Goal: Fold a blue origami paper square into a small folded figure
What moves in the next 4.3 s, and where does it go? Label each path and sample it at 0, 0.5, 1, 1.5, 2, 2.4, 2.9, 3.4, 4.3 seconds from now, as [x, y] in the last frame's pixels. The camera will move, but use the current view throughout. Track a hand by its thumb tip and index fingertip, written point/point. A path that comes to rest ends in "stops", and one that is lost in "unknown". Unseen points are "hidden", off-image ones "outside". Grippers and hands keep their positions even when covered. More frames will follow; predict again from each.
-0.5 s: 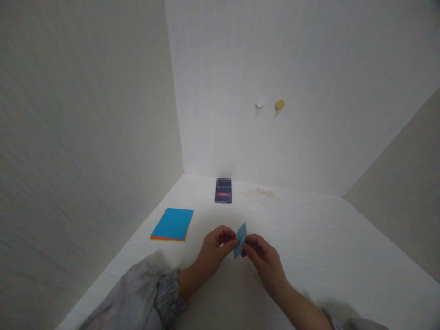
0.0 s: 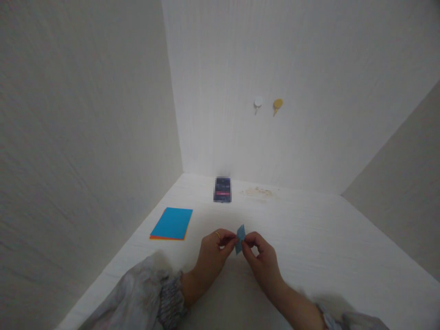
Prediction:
folded blue origami paper: [240, 239] [241, 240] [239, 240] [239, 238] [238, 237] [235, 233] [234, 232] [236, 235] [237, 237]
left hand: [236, 239]/[236, 239] [237, 241]/[236, 239] [238, 245]/[239, 245] [237, 243]/[241, 244] [239, 243]/[242, 246] [236, 237]/[241, 234] [238, 236]/[239, 233] [238, 239]/[243, 237] [238, 240]/[241, 241]
right hand: [243, 242]/[243, 246] [244, 243]/[244, 247] [243, 245]/[242, 246] [244, 245]/[242, 246] [245, 244]/[242, 246] [244, 246]/[235, 241] [246, 247]/[237, 243] [245, 244]/[242, 242] [246, 242]/[243, 242]

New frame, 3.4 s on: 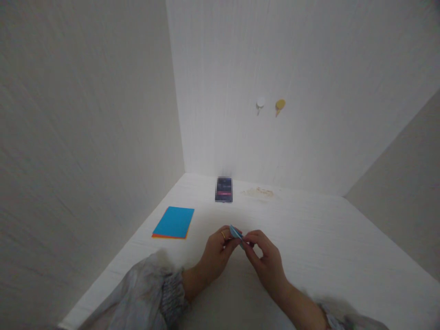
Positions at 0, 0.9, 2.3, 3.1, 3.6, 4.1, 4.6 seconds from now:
folded blue origami paper: [237, 235] [239, 237] [240, 240] [241, 241] [240, 244] stops
left hand: [240, 239]/[244, 237] [240, 240]/[242, 241] [242, 243]/[243, 242] [241, 243]/[240, 244] [242, 243]/[237, 243] [240, 240]/[236, 243] [245, 247]/[240, 243]
right hand: [246, 244]/[243, 242] [247, 242]/[244, 242] [246, 245]/[244, 247] [246, 244]/[248, 242] [243, 245]/[251, 236] [240, 246]/[239, 248] [241, 245]/[241, 251]

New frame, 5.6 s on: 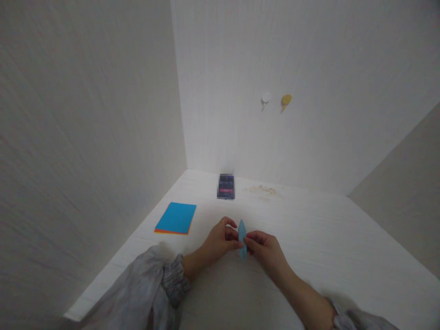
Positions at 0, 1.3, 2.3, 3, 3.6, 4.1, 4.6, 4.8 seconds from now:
folded blue origami paper: [242, 238] [237, 229] stops
left hand: [244, 245]/[235, 229] [241, 235]/[240, 229] [242, 237]/[235, 226] [244, 238]/[232, 224] [243, 234]/[232, 221] stops
right hand: [243, 239]/[243, 242] [241, 240]/[241, 241] [242, 240]/[240, 242] [242, 248]/[247, 251] [243, 241]/[242, 250] [242, 242]/[243, 252] [241, 245]/[243, 255] [240, 246]/[244, 256]

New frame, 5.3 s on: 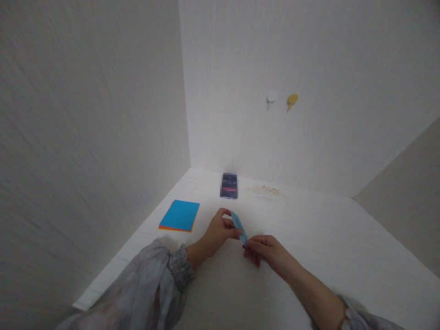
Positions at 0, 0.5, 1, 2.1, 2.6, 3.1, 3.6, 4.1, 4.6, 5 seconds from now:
folded blue origami paper: [240, 230] [240, 230] [240, 232] [234, 225] [239, 231] [241, 236] [240, 241] [242, 236] stops
left hand: [244, 232]/[231, 216] [244, 233]/[232, 217] [244, 233]/[231, 217] [236, 226]/[226, 212] [244, 236]/[232, 219] [245, 240]/[237, 223] [245, 238]/[238, 222] [244, 243]/[237, 225] [244, 243]/[239, 232] [243, 241]/[238, 242]
right hand: [247, 243]/[243, 251] [244, 248]/[249, 252] [243, 254]/[243, 253] [242, 247]/[244, 260] [241, 247]/[246, 255] [240, 244]/[245, 251] [239, 249]/[244, 256] [242, 244]/[246, 246] [247, 242]/[246, 240] [249, 243]/[244, 244]

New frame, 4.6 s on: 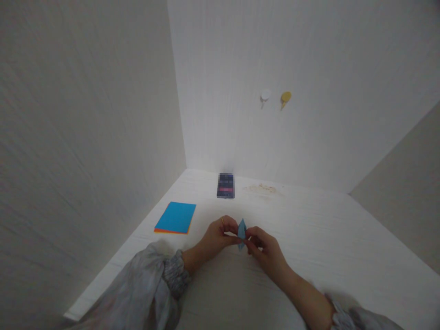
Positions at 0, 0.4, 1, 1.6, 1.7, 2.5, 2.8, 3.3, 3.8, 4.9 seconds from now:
left hand: [244, 243]/[238, 232] [242, 241]/[238, 241] [244, 243]/[242, 237] [243, 235]/[241, 232] [242, 235]/[241, 232] [244, 235]/[239, 231] [243, 236]/[239, 230] [244, 238]/[240, 228] [244, 238]/[241, 230] [244, 239]/[239, 235]

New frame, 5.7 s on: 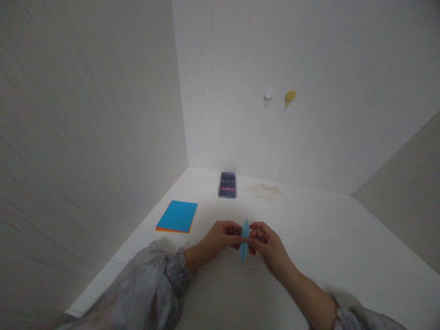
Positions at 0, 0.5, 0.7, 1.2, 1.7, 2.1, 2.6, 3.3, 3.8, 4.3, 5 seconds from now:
folded blue origami paper: [245, 240] [245, 243] [246, 250] [244, 258] [245, 257] [246, 251] [242, 234] [240, 243] stops
left hand: [247, 240]/[248, 235] [247, 249]/[247, 241] [248, 257]/[248, 247] [246, 266]/[250, 256] [247, 263]/[249, 253] [249, 257]/[247, 244] [245, 237]/[239, 231] [239, 241]/[240, 239] [238, 253]/[245, 245] [240, 249]/[242, 248] [238, 242]/[237, 244]
right hand: [247, 238]/[250, 229] [248, 238]/[251, 223] [252, 242]/[250, 228] [255, 251]/[254, 252] [255, 245]/[254, 230] [251, 238]/[251, 234] [253, 238]/[249, 231] [244, 249]/[239, 245] [245, 254]/[241, 250] [246, 254]/[240, 252] [246, 243]/[243, 244]

